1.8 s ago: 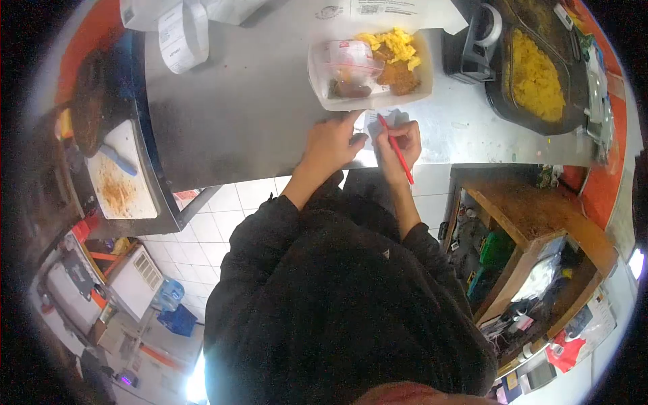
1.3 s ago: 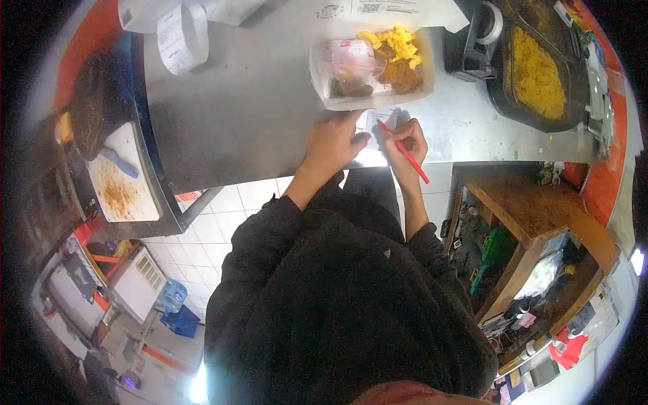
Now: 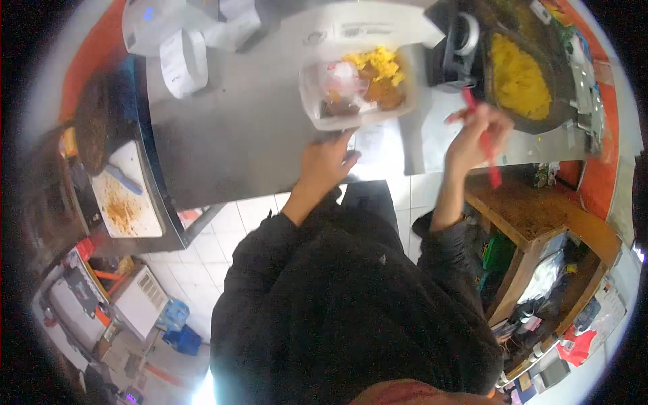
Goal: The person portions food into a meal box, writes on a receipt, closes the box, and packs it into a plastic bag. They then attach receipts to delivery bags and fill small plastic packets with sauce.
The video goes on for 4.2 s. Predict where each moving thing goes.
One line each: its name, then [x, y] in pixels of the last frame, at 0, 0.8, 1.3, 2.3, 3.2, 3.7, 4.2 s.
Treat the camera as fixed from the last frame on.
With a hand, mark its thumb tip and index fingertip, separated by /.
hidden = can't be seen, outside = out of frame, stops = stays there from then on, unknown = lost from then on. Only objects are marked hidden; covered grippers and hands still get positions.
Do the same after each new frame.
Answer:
red pen: [482, 138] outside stops
left hand: [357, 155]/[355, 132] [333, 101]/[294, 71] [302, 77]/[305, 74] [337, 118]/[355, 77] [349, 126]/[364, 85] stops
right hand: [476, 102]/[478, 112] [389, 81]/[406, 60] [406, 47]/[408, 59] [398, 95]/[363, 81] [479, 79]/[467, 78] [417, 117]/[408, 120] [368, 125]/[363, 107]

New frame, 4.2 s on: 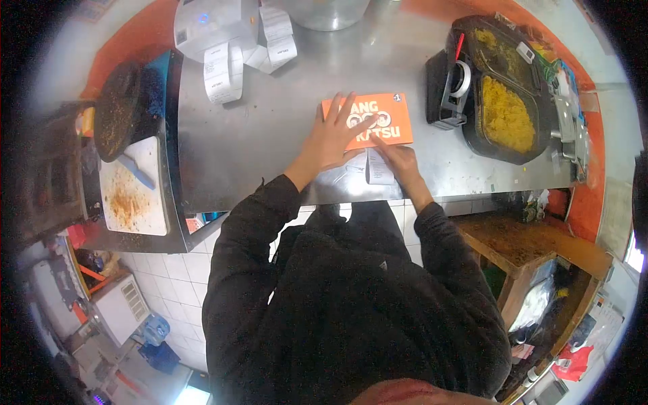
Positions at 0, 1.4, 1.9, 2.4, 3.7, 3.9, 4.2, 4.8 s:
orange meal box: [368, 122] [372, 120] [378, 123] [515, 228] [522, 301] stops
white paper receipt: [381, 167] [369, 118] [382, 134] [523, 247] [530, 307] stops
left hand: [360, 150]/[378, 117] [366, 130]/[360, 105] [365, 152]/[363, 114] [502, 253]/[519, 228] [521, 299]/[532, 301] [522, 302]/[534, 300] [530, 305]/[533, 300] [526, 315]/[528, 311]
right hand: [378, 151]/[376, 135] [395, 110]/[397, 76] [442, 239]/[456, 222] [474, 304]/[481, 299] [529, 327]/[527, 328] [529, 318]/[528, 317] [525, 309]/[527, 307] [525, 302]/[527, 301]

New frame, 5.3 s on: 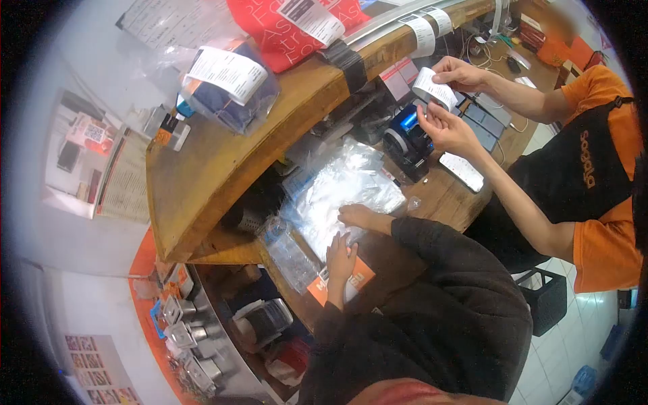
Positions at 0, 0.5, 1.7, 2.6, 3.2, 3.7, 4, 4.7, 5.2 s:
clear plastic carrier bag: [342, 202] [347, 200] [337, 204] [340, 224] [346, 290] [337, 350] [341, 376] [302, 388] [303, 374]
left hand: [357, 245]/[348, 234] [354, 245]/[347, 234] [343, 220]/[337, 209] [323, 233]/[319, 209] [280, 315]/[287, 298] [353, 352]/[356, 349] [357, 383]/[360, 380] [303, 372]/[301, 366] [278, 369]/[271, 366]
right hand: [346, 226]/[343, 219] [309, 217]/[315, 219] [341, 201]/[337, 195] [374, 199]/[368, 184] [443, 226]/[415, 236] [348, 358]/[349, 330] [351, 376]/[355, 366] [307, 384]/[310, 380] [331, 366]/[336, 364]

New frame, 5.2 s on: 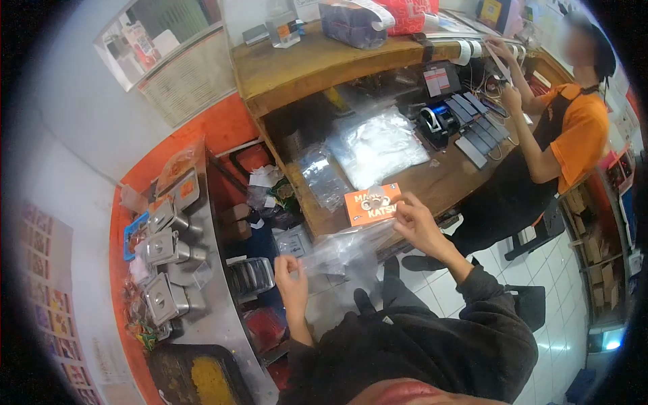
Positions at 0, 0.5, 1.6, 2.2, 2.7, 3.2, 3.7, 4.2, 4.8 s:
orange meal box: [375, 206] [375, 206] [375, 206] [375, 206] [375, 206] [375, 206] [374, 206] [375, 213] [429, 184]
white paper receipt: [375, 197] [375, 197] [375, 197] [375, 197] [375, 197] [375, 197] [373, 204] [366, 209] [442, 175]
clear plastic carrier bag: [344, 258] [365, 237] [345, 300] [371, 276] [436, 197] [432, 182] [431, 175] [431, 175] [439, 180]
left hand: [302, 266]/[296, 258] [332, 254]/[328, 250] [294, 318]/[306, 314] [327, 281]/[334, 273] [413, 184]/[408, 177] [421, 180]/[413, 171] [380, 210]/[362, 200] [349, 233]/[344, 222] [408, 172]/[406, 173]
right hand: [396, 222]/[402, 219] [393, 245]/[394, 239] [402, 313]/[405, 316] [403, 264]/[400, 249] [435, 200]/[435, 181] [439, 192]/[429, 172] [392, 198]/[380, 183] [378, 228]/[356, 192] [443, 186]/[432, 152]

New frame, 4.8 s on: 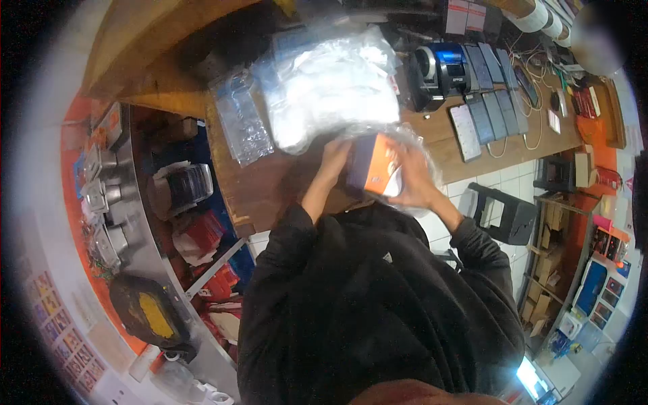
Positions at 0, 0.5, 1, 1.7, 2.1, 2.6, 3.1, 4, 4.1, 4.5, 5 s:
orange meal box: [379, 165] [399, 154] [399, 156] [399, 156] [399, 156] [399, 156] [399, 156] [399, 156] [399, 156] [404, 156] [402, 166]
white paper receipt: [393, 179] [393, 158] [404, 153] [404, 153] [404, 153] [404, 153] [404, 153] [418, 147] [410, 160] [408, 155] [414, 157]
clear plastic carrier bag: [395, 167] [402, 155] [397, 152] [397, 152] [397, 152] [397, 152] [397, 152] [397, 152] [397, 152] [399, 154] [400, 162]
small thin clear plastic bag: hidden hidden [377, 72] [359, 54] [356, 59] [370, 62] [414, 49] [475, 118] [477, 128] [412, 151] [394, 148]
left hand: [353, 142]/[354, 137] [362, 130]/[352, 119] [354, 55]/[348, 54] [327, 59]/[327, 52] [332, 75]/[330, 70] [360, 58]/[357, 50] [344, 78]/[336, 74] [411, 164]/[412, 142] [404, 162]/[400, 131] [393, 163]/[383, 132] [398, 170]/[387, 157]
right hand: [387, 193]/[394, 139] [394, 180]/[387, 129] [400, 68]/[395, 63] [385, 53]/[387, 53] [375, 46]/[372, 39] [355, 65]/[345, 50] [409, 49]/[399, 51] [488, 129]/[477, 117] [492, 139]/[486, 127] [405, 180]/[401, 153] [385, 188]/[384, 146]

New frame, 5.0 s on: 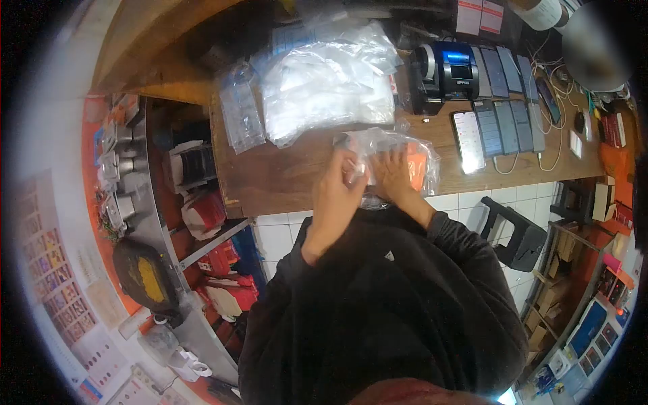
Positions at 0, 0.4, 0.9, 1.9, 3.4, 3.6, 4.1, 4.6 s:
orange meal box: [389, 170] [390, 162] [397, 169] [393, 178] [391, 155] [397, 155] [402, 156] [404, 153]
clear plastic carrier bag: [387, 165] [390, 159] [400, 168] [405, 195] [349, 179] [352, 173] [359, 167] [362, 163]
left hand: [363, 174]/[353, 159] [401, 175]/[397, 161] [349, 172]/[348, 161] [386, 190]/[389, 170] [372, 147]/[366, 135] [368, 148]/[367, 135] [393, 133]/[386, 128] [387, 138]/[389, 133]
right hand: [369, 190]/[372, 147] [382, 173]/[380, 158] [466, 178]/[471, 175] [421, 256]/[446, 221] [386, 23]/[383, 16] [390, 13]/[388, 5] [413, 130]/[413, 122] [423, 140]/[422, 136]

